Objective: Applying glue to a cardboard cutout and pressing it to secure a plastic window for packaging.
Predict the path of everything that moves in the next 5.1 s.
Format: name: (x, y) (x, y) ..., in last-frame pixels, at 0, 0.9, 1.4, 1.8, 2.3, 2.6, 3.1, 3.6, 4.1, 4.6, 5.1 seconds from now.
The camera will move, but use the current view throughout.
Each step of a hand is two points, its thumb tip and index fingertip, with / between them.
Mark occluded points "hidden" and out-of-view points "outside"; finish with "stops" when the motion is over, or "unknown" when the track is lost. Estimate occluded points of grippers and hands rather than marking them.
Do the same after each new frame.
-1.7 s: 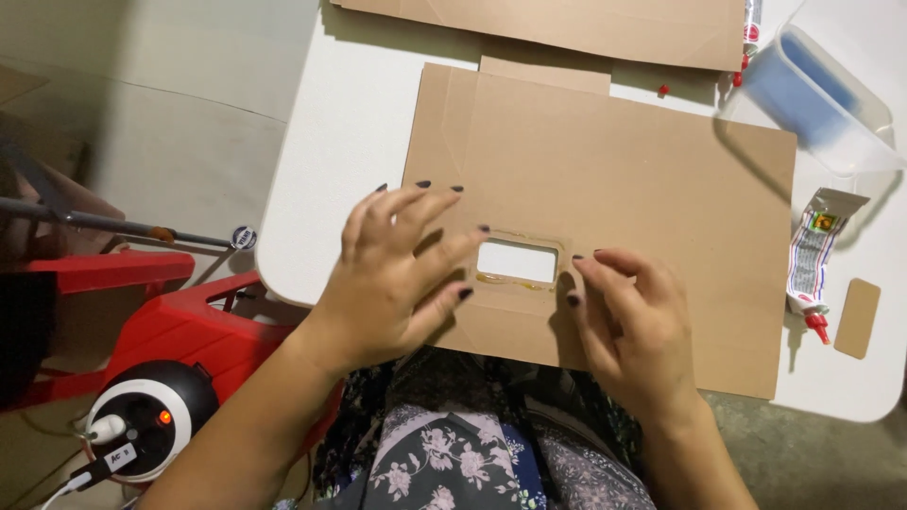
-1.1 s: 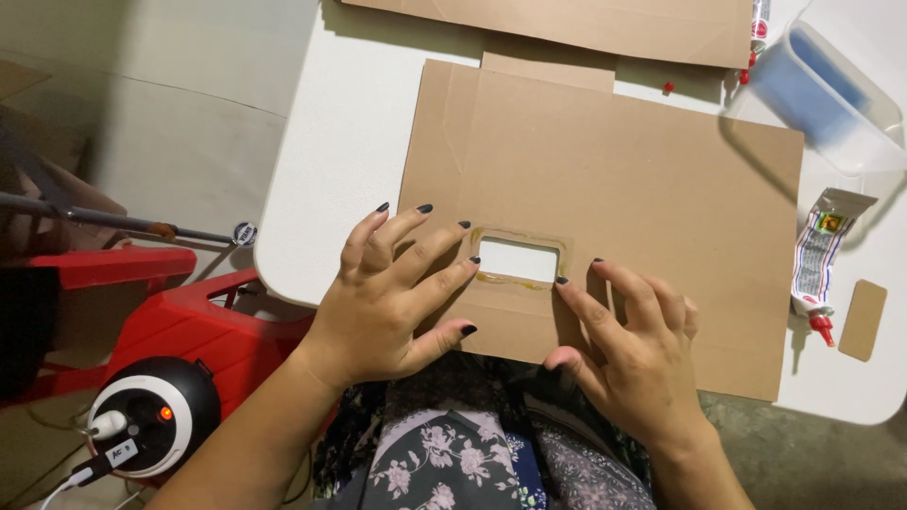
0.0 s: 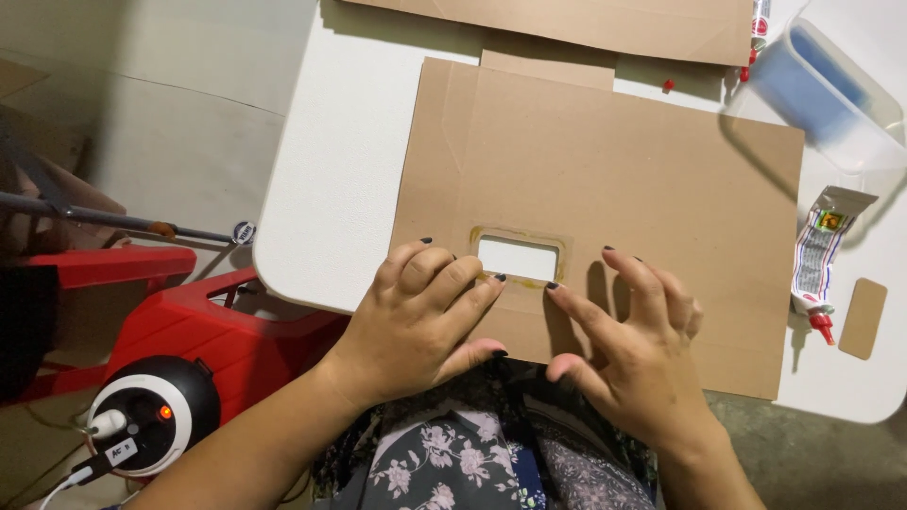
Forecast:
left hand: (507, 350)/(494, 282) (508, 346)/(492, 282) (518, 361)/(505, 284) (493, 349)/(467, 285) (499, 343)/(478, 267) (471, 312)/(473, 267) (473, 305)/(477, 265) (464, 268)/(471, 225) (471, 260)/(473, 230) stops
right hand: (544, 370)/(556, 298) (515, 380)/(537, 294) (516, 376)/(539, 296) (514, 371)/(538, 296) (514, 371)/(537, 295) (510, 368)/(536, 297) (511, 367)/(535, 294) (536, 374)/(563, 281) (534, 370)/(563, 279) stops

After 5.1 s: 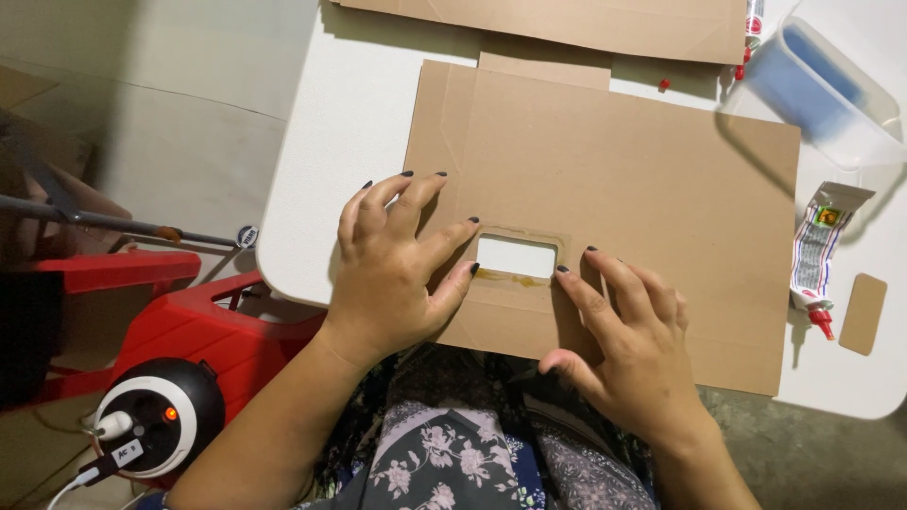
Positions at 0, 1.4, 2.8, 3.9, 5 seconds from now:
left hand: (468, 260)/(470, 232) (465, 263)/(462, 214) (485, 306)/(476, 227) (522, 358)/(488, 267) (515, 379)/(478, 243)
right hand: (540, 364)/(564, 276) (551, 375)/(567, 294) (536, 330)/(550, 247) (535, 330)/(550, 249) (511, 372)/(504, 280)

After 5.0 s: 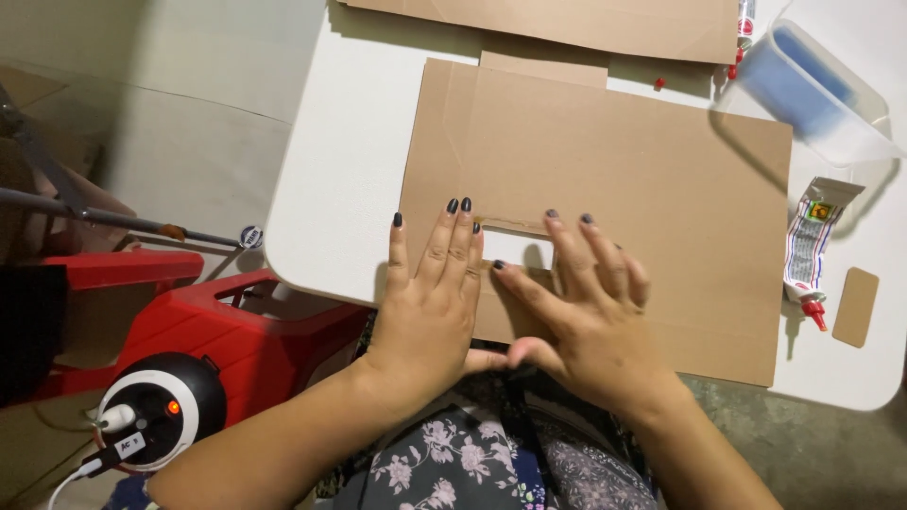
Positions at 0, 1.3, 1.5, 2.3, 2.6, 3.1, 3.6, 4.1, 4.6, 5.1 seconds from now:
left hand: (516, 369)/(480, 234) (504, 377)/(474, 223) (500, 369)/(482, 215) (522, 375)/(505, 230) (524, 376)/(507, 230) (538, 358)/(508, 228) (545, 347)/(508, 225) (558, 327)/(515, 229) (549, 348)/(547, 245) (572, 388)/(567, 266)
right hand: (511, 358)/(505, 269) (537, 318)/(563, 238) (537, 318)/(564, 237) (536, 312)/(563, 238) (503, 310)/(517, 235) (518, 296)/(535, 226) (532, 303)/(544, 232) (553, 313)/(568, 242) (576, 312)/(580, 232) (603, 313)/(598, 229)

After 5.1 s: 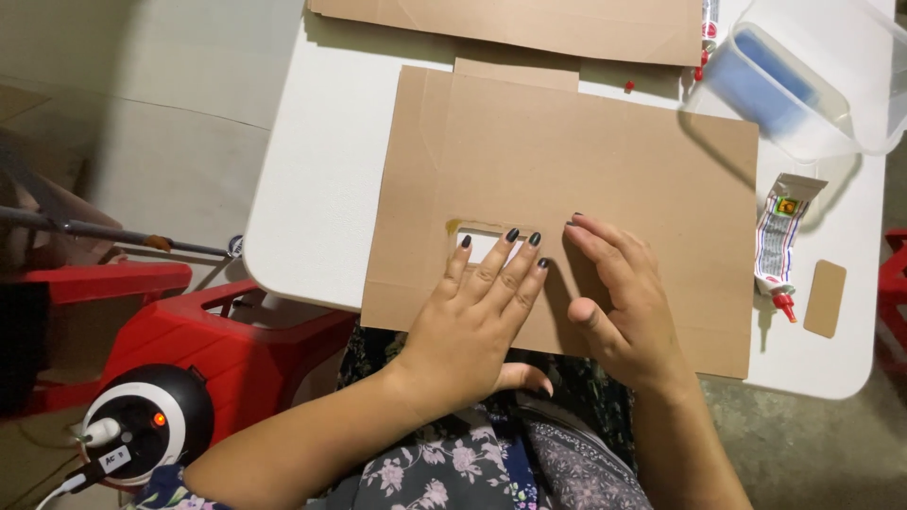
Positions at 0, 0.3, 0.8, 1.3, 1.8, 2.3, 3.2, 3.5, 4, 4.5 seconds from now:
left hand: (552, 388)/(543, 267) (554, 395)/(546, 264) (498, 363)/(452, 229) (488, 373)/(449, 268) (495, 368)/(462, 277) (496, 354)/(460, 266) (500, 352)/(489, 264) (537, 362)/(521, 274) (520, 359)/(533, 280) (520, 358)/(519, 282)
right hand: (575, 311)/(570, 230) (567, 315)/(563, 230) (523, 343)/(537, 250) (514, 354)/(534, 263) (509, 354)/(527, 269) (509, 353)/(527, 271) (501, 357)/(533, 280) (517, 356)/(546, 272) (529, 351)/(548, 281) (515, 355)/(535, 279)

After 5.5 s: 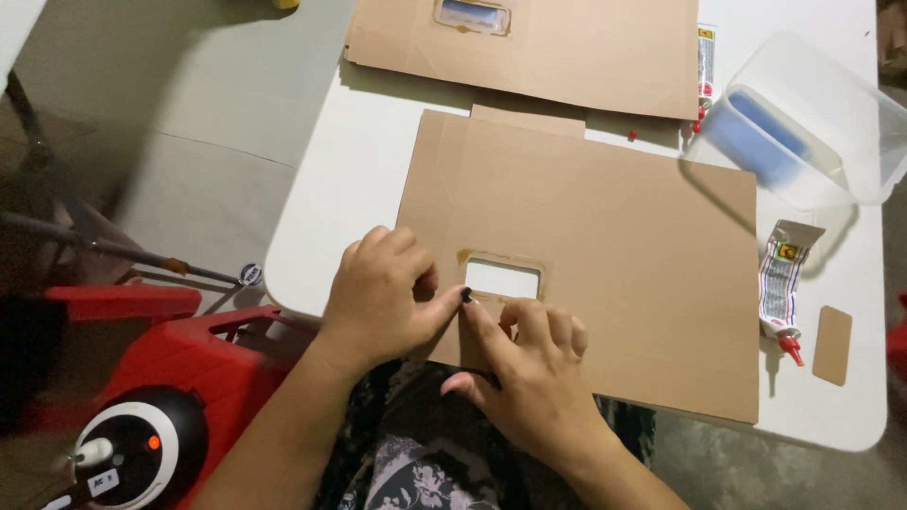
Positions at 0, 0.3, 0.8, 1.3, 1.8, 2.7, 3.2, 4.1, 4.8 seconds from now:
brown cardboard sheet with plastic window: (580, 259) (580, 259) (580, 259) (580, 259) (580, 259) (580, 259) (581, 263) (601, 270) (516, 32)
left hand: (457, 289)/(423, 294) (454, 291)/(423, 295) (459, 288)/(421, 296) (457, 283)/(422, 294) (455, 244)/(426, 270) (430, 241)/(420, 221) (417, 252)/(401, 203) (400, 275)/(389, 229) (323, 88)/(310, 26)
right hand: (441, 387)/(470, 306) (501, 377)/(525, 315) (519, 369)/(538, 310) (504, 369)/(520, 312) (527, 373)/(542, 317) (572, 394)/(605, 316) (700, 389)/(752, 356) (790, 393)/(802, 397) (795, 399)/(784, 374)

